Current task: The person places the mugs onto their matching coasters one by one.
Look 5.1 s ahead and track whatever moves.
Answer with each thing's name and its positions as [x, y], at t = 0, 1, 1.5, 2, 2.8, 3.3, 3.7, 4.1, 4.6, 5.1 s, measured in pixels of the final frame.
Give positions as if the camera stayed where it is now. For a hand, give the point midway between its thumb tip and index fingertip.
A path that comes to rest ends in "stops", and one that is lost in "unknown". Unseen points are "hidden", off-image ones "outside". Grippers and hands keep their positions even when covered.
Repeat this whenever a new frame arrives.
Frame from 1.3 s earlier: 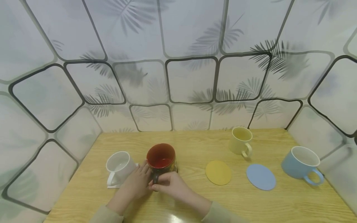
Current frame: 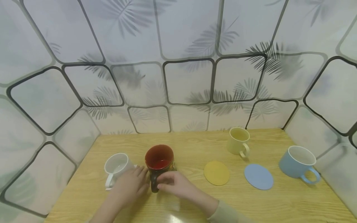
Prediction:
left hand: [149, 175] [145, 170] [150, 168] [161, 170] [173, 174] [181, 176] [188, 180] [193, 184] [198, 186] [203, 186]
right hand: [156, 185] [166, 173] [173, 166] [181, 161] [194, 154] [204, 149] [211, 148] [219, 145] [230, 143] [239, 142]

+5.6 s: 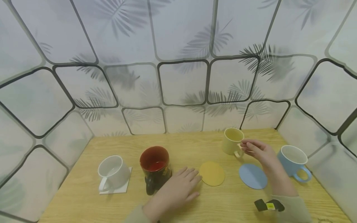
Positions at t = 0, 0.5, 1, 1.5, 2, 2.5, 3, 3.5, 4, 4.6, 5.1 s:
left hand: [200, 184] [201, 178] [202, 176] [204, 173] stops
right hand: [243, 142] [248, 144] [248, 146] [242, 148] [241, 149] [236, 148] [234, 148] [235, 149] [232, 151] stops

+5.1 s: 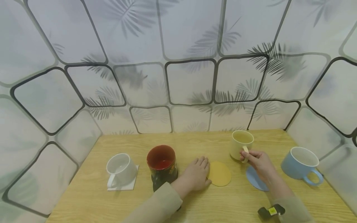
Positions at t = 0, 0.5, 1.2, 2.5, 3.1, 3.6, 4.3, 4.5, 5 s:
yellow mug: [242, 145] [238, 147] [234, 151] [225, 158] [223, 160] [221, 161] stops
right hand: [240, 153] [238, 158] [234, 163] [225, 170] [222, 173] [219, 176] [215, 179] stops

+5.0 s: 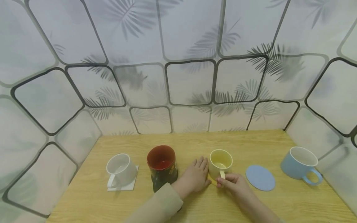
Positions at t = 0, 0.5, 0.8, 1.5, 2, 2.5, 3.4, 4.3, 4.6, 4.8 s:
right hand: [216, 181] [216, 183] [216, 183] [216, 181] [220, 179] [220, 178] [230, 177] [239, 171] [244, 171] [248, 170]

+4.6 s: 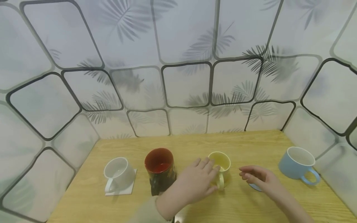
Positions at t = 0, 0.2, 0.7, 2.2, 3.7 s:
left hand: [218, 177] [221, 179] [233, 184] [243, 186] [253, 188]
right hand: [242, 172] [246, 171] [256, 169] [289, 169] [316, 170]

